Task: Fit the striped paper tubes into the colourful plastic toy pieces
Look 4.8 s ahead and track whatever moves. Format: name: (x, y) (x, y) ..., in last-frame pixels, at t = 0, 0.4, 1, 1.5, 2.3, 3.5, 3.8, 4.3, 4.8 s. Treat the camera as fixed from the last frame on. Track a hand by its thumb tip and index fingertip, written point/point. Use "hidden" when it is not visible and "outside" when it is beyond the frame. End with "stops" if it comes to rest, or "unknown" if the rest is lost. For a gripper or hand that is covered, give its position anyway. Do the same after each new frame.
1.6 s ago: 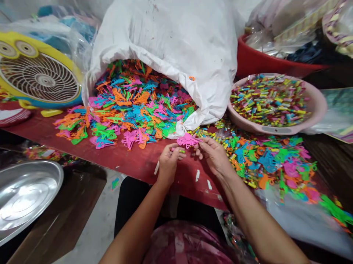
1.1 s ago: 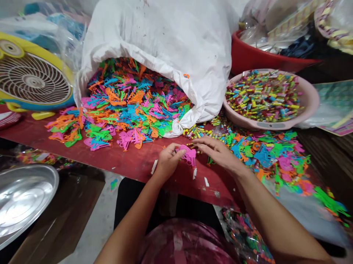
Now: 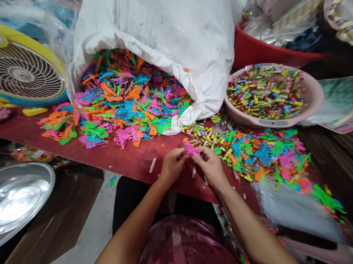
pink plastic toy piece: (191, 149) (196, 147) (192, 150) (251, 137) hidden hidden hidden hidden hidden
striped paper tube: (184, 153) (183, 151) (185, 154) (232, 148) hidden hidden hidden hidden hidden
blue plastic toy piece: hidden hidden hidden hidden hidden (184, 149) (187, 152) (196, 160) (199, 150)
striped paper tube: hidden hidden hidden hidden (183, 143) (168, 151) (170, 152) (184, 148) (189, 150)
left hand: (189, 155)/(190, 153) (188, 154)/(189, 152) (186, 156)/(190, 156) (187, 146)/(189, 143) (182, 147)/(182, 141) (180, 149)/(176, 147) (183, 151)/(178, 149) (189, 152)/(186, 150) (193, 154)/(193, 147)
right hand: (191, 155)/(191, 152) (195, 155)/(193, 155) (191, 156)/(192, 162) (244, 143)/(246, 152) (176, 117)/(173, 112) (197, 132)/(193, 126) (195, 142)/(186, 135) (196, 165)/(192, 158) (202, 147)/(200, 147)

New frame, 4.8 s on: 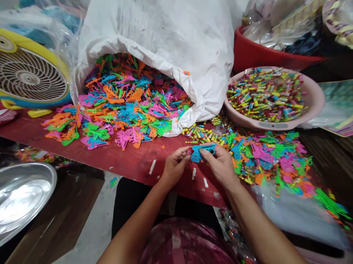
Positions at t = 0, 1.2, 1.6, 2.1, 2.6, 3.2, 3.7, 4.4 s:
blue plastic toy piece: (199, 153) (200, 154) (203, 155) (263, 158) hidden hidden hidden hidden
blue and pink plastic toy pieces: hidden hidden hidden hidden hidden (181, 131) (187, 152) (197, 148)
striped paper tube: hidden hidden hidden hidden (175, 147) (169, 146) (177, 151) (183, 152)
left hand: (193, 156)/(193, 149) (192, 157)/(196, 153) (196, 162)/(198, 157) (194, 143)/(195, 142) (176, 149)/(177, 148) (174, 148)/(171, 144) (182, 154)/(179, 158) (186, 155)/(189, 151)
right hand: (201, 149)/(200, 150) (201, 150)/(205, 159) (203, 149)/(205, 157) (266, 145)/(277, 150) (173, 121)/(172, 118) (187, 140)/(188, 144) (196, 150)/(187, 142) (197, 153)/(197, 155)

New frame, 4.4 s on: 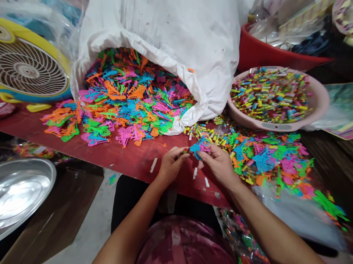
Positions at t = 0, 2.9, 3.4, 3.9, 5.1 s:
striped paper tube: hidden hidden hidden (173, 155) (191, 156)

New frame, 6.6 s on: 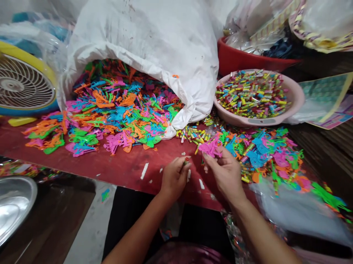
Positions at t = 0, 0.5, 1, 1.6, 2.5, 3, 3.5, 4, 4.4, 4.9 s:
pink plastic toy piece: (211, 148) (200, 161) (199, 162) (202, 161) (271, 138) hidden hidden hidden hidden hidden
striped paper tube: (186, 161) (188, 160) (187, 160) (190, 162) (253, 147) hidden hidden hidden hidden hidden
orange and pink plastic toy pieces: hidden hidden hidden hidden hidden hidden (164, 118) (180, 149) (185, 152) (191, 153)
striped paper tube: hidden hidden hidden hidden hidden (173, 148) (168, 152) (167, 152) (169, 154) (176, 154)
left hand: (191, 165)/(194, 164) (191, 163)/(195, 163) (190, 163)/(193, 159) (191, 166)/(193, 163) (186, 142)/(183, 138) (175, 149)/(177, 147) (167, 151)/(168, 149) (174, 152)/(170, 147) (179, 153)/(173, 144) (179, 156)/(180, 149)
right hand: (204, 154)/(205, 153) (197, 167)/(196, 165) (197, 168)/(195, 168) (198, 167)/(197, 168) (266, 143)/(273, 143) (190, 128)/(185, 124) (166, 122)/(163, 123) (181, 148)/(179, 148) (181, 159)/(179, 156) (189, 155)/(189, 160)

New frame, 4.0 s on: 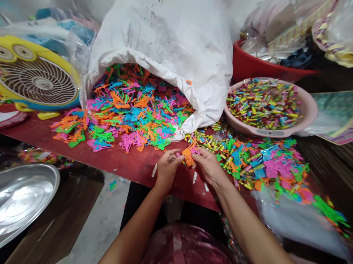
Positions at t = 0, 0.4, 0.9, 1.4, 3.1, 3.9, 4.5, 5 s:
orange and pink plastic toy pieces: (189, 154) (194, 156) (200, 159) (197, 159) (274, 145) (254, 164) stops
striped paper tube: (178, 155) (179, 157) (185, 158) (186, 159) hidden hidden hidden hidden
striped paper tube: hidden hidden hidden hidden hidden (183, 151) (172, 151) (173, 151)
left hand: (184, 156)/(180, 151) (188, 158)/(183, 148) (188, 160)/(189, 154) (189, 161)/(191, 155) (191, 143)/(194, 141) (180, 153)/(182, 148) (176, 154)/(175, 153) (180, 153)/(178, 152)
right hand: (191, 154)/(189, 153) (190, 163)/(188, 160) (198, 161)/(198, 165) (196, 162)/(197, 166) (273, 149)/(276, 152) (195, 139)/(192, 138) (181, 123)/(180, 120) (189, 146)/(192, 146)

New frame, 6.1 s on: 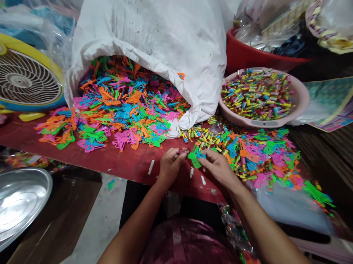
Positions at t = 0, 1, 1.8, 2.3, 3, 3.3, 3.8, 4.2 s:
green and blue plastic toy pieces: (196, 157) (195, 154) (198, 153) (221, 148) hidden hidden hidden hidden
pink plastic toy piece: hidden hidden hidden hidden hidden hidden (176, 116) (183, 150)
left hand: (186, 154)/(187, 156) (187, 157)/(189, 159) (187, 159)/(189, 159) (191, 157)/(190, 149) (186, 141)/(189, 140) (180, 145)/(182, 145) (175, 145)/(175, 142) (181, 151)/(180, 154)
right hand: (197, 159)/(197, 161) (198, 157)/(195, 157) (198, 158)/(199, 164) (220, 152)/(220, 158) (210, 129)/(205, 125) (177, 114)/(174, 115) (177, 122)/(176, 124) (191, 152)/(184, 137)

